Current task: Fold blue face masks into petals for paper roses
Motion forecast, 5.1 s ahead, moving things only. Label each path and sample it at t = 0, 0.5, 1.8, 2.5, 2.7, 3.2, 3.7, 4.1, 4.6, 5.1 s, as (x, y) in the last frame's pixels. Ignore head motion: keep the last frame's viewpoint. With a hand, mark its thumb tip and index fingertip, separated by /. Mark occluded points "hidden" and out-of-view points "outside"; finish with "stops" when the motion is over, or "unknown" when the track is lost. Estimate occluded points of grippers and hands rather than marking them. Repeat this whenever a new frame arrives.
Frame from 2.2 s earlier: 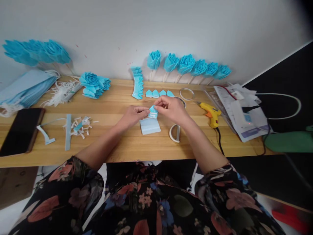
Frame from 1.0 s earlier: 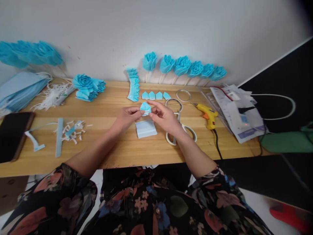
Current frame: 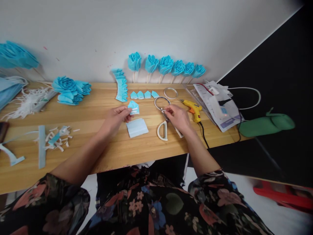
folded blue mask petal: (134, 108) (134, 108) (135, 109) (139, 114) (141, 120) (141, 116) stops
left hand: (132, 109)/(132, 115) (133, 109)/(132, 116) (134, 110)/(133, 117) (139, 115)/(135, 122) (142, 120)/(139, 124) (139, 116)/(137, 122) (139, 115)/(138, 122) (139, 116)/(137, 123) (139, 115)/(138, 122) (142, 118)/(140, 119)
right hand: (166, 112)/(164, 111) (162, 114)/(163, 112) (165, 113)/(164, 114) (156, 110)/(153, 111) (145, 114)/(142, 115) (149, 114)/(147, 114) (148, 113)/(146, 114) (148, 113)/(144, 114) (147, 114)/(143, 115) (145, 116)/(142, 117)

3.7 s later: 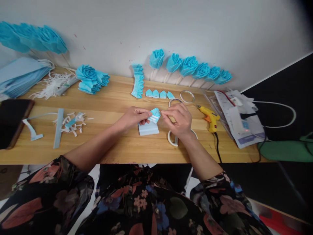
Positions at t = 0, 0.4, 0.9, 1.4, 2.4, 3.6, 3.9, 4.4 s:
left hand: (153, 114)/(150, 121) (154, 115)/(150, 122) (154, 115)/(152, 121) (157, 118)/(153, 119) (155, 115)/(153, 114) (156, 119)/(152, 122) (155, 121)/(152, 121) (154, 114)/(151, 115)
right hand: (164, 114)/(161, 115) (163, 114)/(159, 115) (162, 115)/(158, 115) (160, 116)/(156, 117) (158, 114)/(157, 101) (157, 115)/(155, 104) (159, 113)/(157, 103) (157, 116)/(155, 102)

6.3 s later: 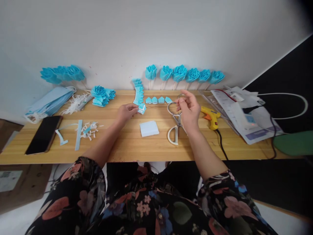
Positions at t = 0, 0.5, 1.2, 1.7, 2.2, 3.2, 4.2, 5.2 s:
folded blue mask petal: (142, 109) (139, 106) (150, 113) (150, 113) (150, 113) (150, 113) (150, 113) (142, 100)
left hand: (139, 108)/(139, 109) (136, 105)/(137, 103) (135, 99)/(136, 99) (129, 87)/(130, 86) (131, 83)/(130, 83) (127, 88)/(128, 83) (148, 106)/(149, 107) (139, 97)/(140, 98)
right hand: (179, 97)/(180, 90) (186, 100)/(185, 93) (183, 100)/(179, 97) (180, 102)/(177, 100) stops

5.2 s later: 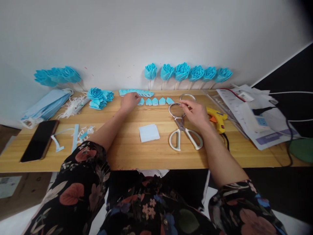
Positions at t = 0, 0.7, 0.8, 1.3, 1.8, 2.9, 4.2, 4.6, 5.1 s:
pale blue rectangular mask piece: (149, 133) (149, 133) (149, 133) (149, 133) (148, 129) (144, 111) (146, 112) (148, 114) (150, 110)
left hand: (138, 98)/(139, 99) (135, 99)/(135, 90) (139, 104)/(140, 96) (146, 116)/(149, 112) (146, 115)/(150, 113) (147, 113)/(149, 111) (149, 116)/(150, 108) (151, 119)/(153, 110) (149, 115)/(149, 105)
right hand: (182, 105)/(177, 102) (180, 106)/(175, 104) (169, 113)/(165, 116) (151, 129)/(153, 127) (152, 123)/(154, 126) (154, 117)/(153, 115) (155, 114)/(156, 107) (153, 116)/(152, 109) (153, 117)/(152, 108)

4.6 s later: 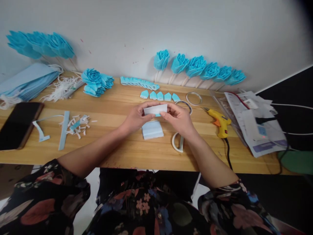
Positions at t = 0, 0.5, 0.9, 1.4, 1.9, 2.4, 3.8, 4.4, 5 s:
left hand: (157, 116)/(160, 105) (157, 111)/(156, 99) (157, 108)/(154, 115) (157, 109)/(155, 114) (156, 109)/(152, 116) (155, 109)/(154, 115) (155, 108)/(154, 113) (156, 110)/(157, 113) (158, 114)/(157, 115)
right hand: (160, 113)/(158, 104) (160, 114)/(159, 103) (162, 113)/(160, 100) (163, 116)/(156, 111) (158, 116)/(156, 117) (159, 115)/(156, 117) (159, 121)/(153, 114) (160, 118)/(154, 118) (158, 116)/(157, 116)

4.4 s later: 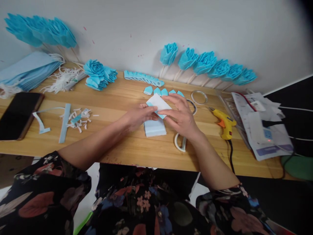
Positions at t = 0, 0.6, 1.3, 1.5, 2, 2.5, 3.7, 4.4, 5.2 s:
left hand: (160, 108)/(161, 110) (162, 111)/(161, 112) (164, 112)/(162, 109) (164, 113)/(161, 110) (159, 109)/(160, 107) (158, 108)/(161, 101) (162, 106)/(162, 109) (161, 106)/(160, 111) (162, 109)/(162, 116)
right hand: (164, 115)/(158, 115) (163, 113)/(161, 114) (164, 110)/(166, 112) (163, 111)/(166, 112) (164, 111)/(165, 111) (162, 111)/(163, 98) (163, 112)/(164, 97) (165, 113)/(158, 113) (165, 109)/(165, 110)

